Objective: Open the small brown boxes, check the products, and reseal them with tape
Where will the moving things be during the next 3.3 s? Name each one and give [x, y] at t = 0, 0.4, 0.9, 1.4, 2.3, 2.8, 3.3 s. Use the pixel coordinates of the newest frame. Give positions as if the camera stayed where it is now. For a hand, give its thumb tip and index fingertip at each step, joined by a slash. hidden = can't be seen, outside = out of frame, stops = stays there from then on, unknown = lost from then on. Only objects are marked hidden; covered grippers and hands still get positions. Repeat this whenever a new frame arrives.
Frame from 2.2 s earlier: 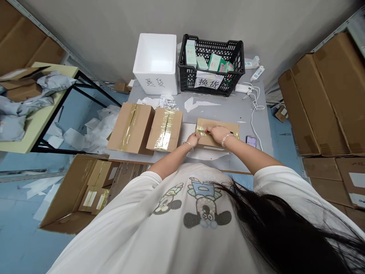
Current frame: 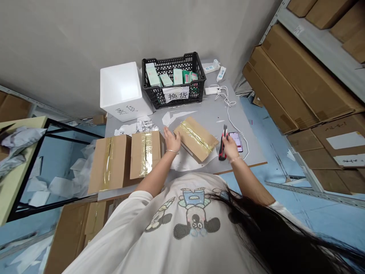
red and black utility knife: [223, 144] [218, 146] [225, 137] [222, 136] [224, 138] [222, 134] [224, 141]
left hand: [178, 132]/[166, 127] [183, 139]/[172, 133] [204, 147]/[197, 134] [206, 149]/[198, 137] unknown
right hand: [222, 136]/[219, 137] [218, 138]/[216, 139] [218, 130]/[218, 135] [215, 131]/[215, 135] [216, 133]/[217, 137] [217, 134]/[218, 138] [218, 139]/[220, 142]

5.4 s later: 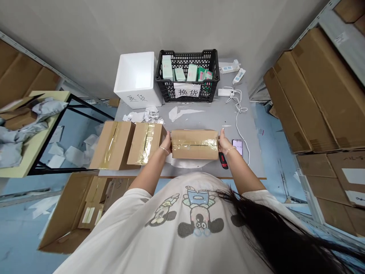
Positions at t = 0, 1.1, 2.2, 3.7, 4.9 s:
red and black utility knife: [222, 158] hidden [225, 156] [227, 156] [232, 160]
left hand: [169, 130]/[178, 136] [175, 135]/[175, 138] [201, 158]/[199, 146] [204, 158]/[199, 144] [186, 144]/[180, 135]
right hand: [222, 129]/[211, 139] [215, 140]/[217, 144] [224, 153]/[222, 154] [223, 154]/[223, 157] [231, 157]/[228, 160]

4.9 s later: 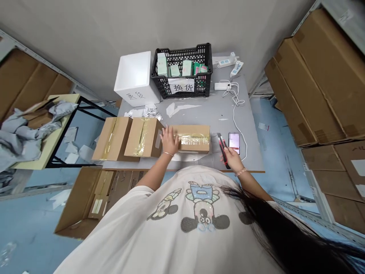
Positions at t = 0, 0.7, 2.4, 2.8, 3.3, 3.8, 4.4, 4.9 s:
red and black utility knife: [224, 151] [200, 119] [193, 139] [206, 152] [214, 163] [216, 140] [220, 142] [217, 148]
left hand: [178, 136]/[173, 127] [189, 144]/[185, 145] [182, 131]/[182, 121] [181, 130]/[181, 121] [185, 148]/[202, 137] [182, 133]/[174, 133] [199, 153]/[200, 134] [199, 153]/[199, 134]
right hand: [222, 148]/[220, 151] [200, 117]/[199, 123] [195, 143]/[196, 143] [205, 158]/[209, 159] [214, 159]/[211, 162] [218, 136]/[214, 141] [218, 139]/[218, 143] [215, 143]/[214, 146]

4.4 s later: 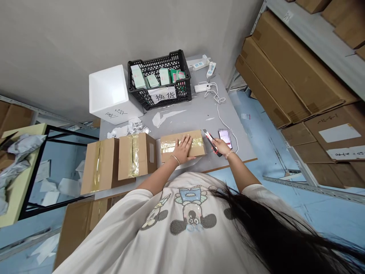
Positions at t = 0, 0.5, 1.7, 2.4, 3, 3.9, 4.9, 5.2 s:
red and black utility knife: [213, 142] [212, 148] [215, 156] [213, 163] [209, 140] [211, 144] stops
left hand: [196, 157]/[192, 139] [196, 157]/[192, 139] [197, 159]/[193, 141] [197, 158]/[192, 139] [197, 159]/[192, 140] [172, 149]/[167, 139] [180, 145]/[180, 136] [179, 144]/[179, 139]
right hand: [211, 140]/[212, 144] [208, 144]/[208, 147] [211, 153]/[212, 156] [212, 162]/[213, 166] [208, 146]/[212, 144] [202, 145]/[201, 137] [190, 158]/[187, 150] [190, 157]/[187, 149]

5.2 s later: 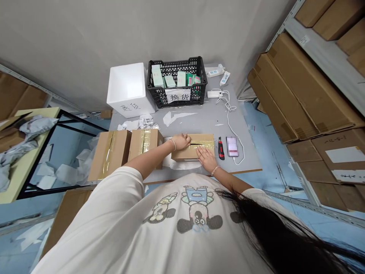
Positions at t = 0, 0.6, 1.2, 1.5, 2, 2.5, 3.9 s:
left hand: [189, 144]/[189, 140] [186, 142]/[187, 141] [190, 144]/[188, 140] [193, 147]/[197, 135] unknown
right hand: [198, 159]/[195, 151] [199, 159]/[195, 152] [194, 158]/[194, 146] [194, 158]/[194, 146] [193, 159]/[194, 147] [197, 165]/[196, 165] [219, 142]/[221, 131]

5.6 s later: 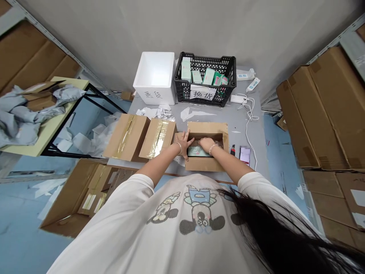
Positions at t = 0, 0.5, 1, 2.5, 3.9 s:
small brown taped cardboard box: [205, 147] [207, 147] [207, 146] [205, 122] [208, 124]
green and pink product box: [198, 151] [201, 151] [199, 150] [227, 129] [203, 158]
left hand: [187, 162]/[194, 139] [189, 162]/[194, 139] [189, 162]/[192, 139] [199, 141]/[202, 135] [206, 167]/[200, 153]
right hand: [202, 145]/[200, 145] [203, 147]/[203, 146] [209, 155]/[205, 146] [232, 142]/[228, 135] [203, 168]/[209, 152]

